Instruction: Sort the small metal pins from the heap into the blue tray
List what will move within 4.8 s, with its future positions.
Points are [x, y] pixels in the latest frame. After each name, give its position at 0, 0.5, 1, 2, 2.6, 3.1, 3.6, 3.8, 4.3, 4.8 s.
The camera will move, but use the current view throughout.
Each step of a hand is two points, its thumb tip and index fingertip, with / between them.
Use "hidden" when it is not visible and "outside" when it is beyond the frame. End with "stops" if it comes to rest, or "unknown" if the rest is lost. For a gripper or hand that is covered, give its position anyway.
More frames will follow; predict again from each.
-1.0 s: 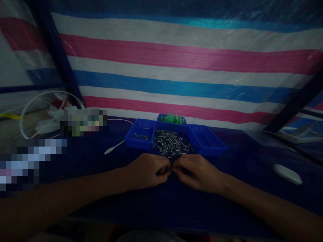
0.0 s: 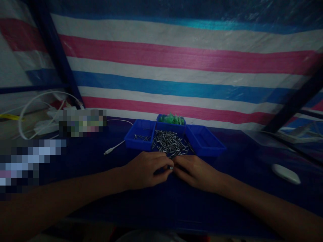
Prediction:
left hand: [170, 171]/[173, 170] [143, 130]/[144, 128] [154, 149]/[151, 149] [151, 155]/[150, 156] [150, 155]/[147, 154] [147, 153]/[146, 155] [162, 169]/[159, 169] [164, 171]/[160, 170] [165, 171]/[162, 169] [166, 168]/[165, 166]
right hand: [174, 169]/[175, 173] [176, 170]/[172, 168] [177, 171]/[174, 170] [177, 171]/[172, 170] [177, 172]/[173, 170] [178, 172]/[173, 171] [174, 169]/[171, 161] [174, 171]/[174, 171] stops

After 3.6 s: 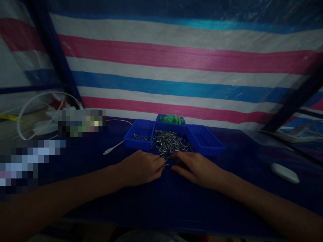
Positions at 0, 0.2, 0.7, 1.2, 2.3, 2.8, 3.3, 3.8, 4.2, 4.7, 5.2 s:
small metal pin: [166, 165] [169, 168] [168, 166] [169, 165] [172, 166] [170, 172] [169, 165] [172, 168] [157, 142] hidden hidden
left hand: [161, 169]/[158, 168] [164, 170]/[160, 169] [164, 171]/[161, 168] [165, 168]/[164, 166] [171, 170]/[171, 166] [166, 177]/[163, 178] [164, 170]/[165, 169] [169, 171]/[172, 167] [157, 145]/[157, 142] [148, 141]/[146, 139] [152, 153]/[156, 144]
right hand: [174, 169]/[171, 161] [174, 171]/[174, 171] [174, 169]/[175, 171] [173, 169]/[175, 171] [172, 169]/[174, 175] [174, 170]/[174, 173] [175, 167]/[173, 167] [172, 171]/[175, 175] [174, 165]/[170, 161] stops

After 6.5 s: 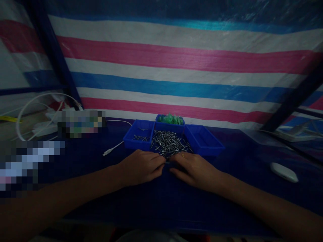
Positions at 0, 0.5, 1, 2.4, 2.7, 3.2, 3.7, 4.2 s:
small metal pin: [167, 163] [170, 168] [170, 161] [169, 168] [169, 166] [169, 171] [169, 164] [166, 170]
left hand: [161, 166]/[162, 166] [166, 169]/[169, 167] [168, 171]/[175, 166] [164, 170]/[162, 167] [166, 170]/[163, 168] [165, 173]/[161, 172] [165, 165]/[164, 165] [163, 172]/[167, 169]
right hand: [172, 171]/[169, 163] [172, 171]/[174, 173] [175, 167]/[176, 171] [176, 170]/[177, 173] [176, 168]/[179, 171] [175, 172]/[175, 175] [176, 168]/[177, 170] [173, 171]/[173, 171]

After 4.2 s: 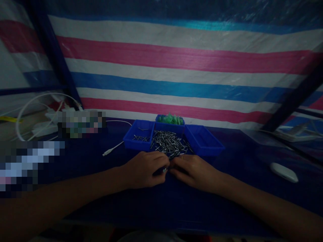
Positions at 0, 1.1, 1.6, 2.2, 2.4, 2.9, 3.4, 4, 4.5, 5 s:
small metal pin: [166, 170] [168, 163] [170, 168] [168, 167] [167, 168] [169, 164] [169, 164] hidden hidden hidden
left hand: [163, 172]/[167, 170] [163, 166]/[160, 167] [170, 172]/[169, 169] [164, 170]/[165, 170] [167, 170]/[166, 171] [166, 166]/[167, 165] [168, 168]/[171, 164] [153, 144]/[151, 143] [154, 155]/[149, 155] [149, 153]/[157, 146]
right hand: [173, 171]/[174, 172] [174, 166]/[175, 167] [173, 170]/[175, 173] [173, 172]/[171, 168] [173, 171]/[172, 171] [174, 169]/[173, 169] [173, 167]/[172, 169] [175, 163]/[171, 159] [176, 168]/[174, 166] [177, 169]/[173, 167]

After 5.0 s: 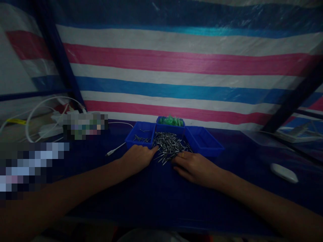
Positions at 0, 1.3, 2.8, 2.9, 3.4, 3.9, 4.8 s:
left hand: [150, 154]/[158, 147] [157, 158]/[156, 159] [171, 170]/[170, 168] [170, 169]/[170, 168] [164, 170]/[166, 169] [167, 170]/[167, 167] [168, 170]/[167, 169]
right hand: [177, 169]/[173, 166] [175, 168]/[173, 166] [171, 169]/[173, 175] [171, 168]/[172, 174] [174, 168]/[173, 169] [175, 168]/[174, 171] [174, 169]/[172, 168]

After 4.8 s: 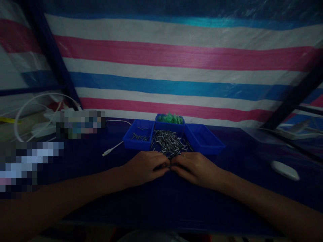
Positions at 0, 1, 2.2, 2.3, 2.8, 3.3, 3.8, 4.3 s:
left hand: [168, 170]/[167, 169] [165, 172]/[164, 174] [160, 155]/[156, 156] [153, 141]/[147, 143] [152, 149]/[147, 151] [154, 157]/[152, 155] [153, 156]/[152, 150] [154, 156]/[149, 156]

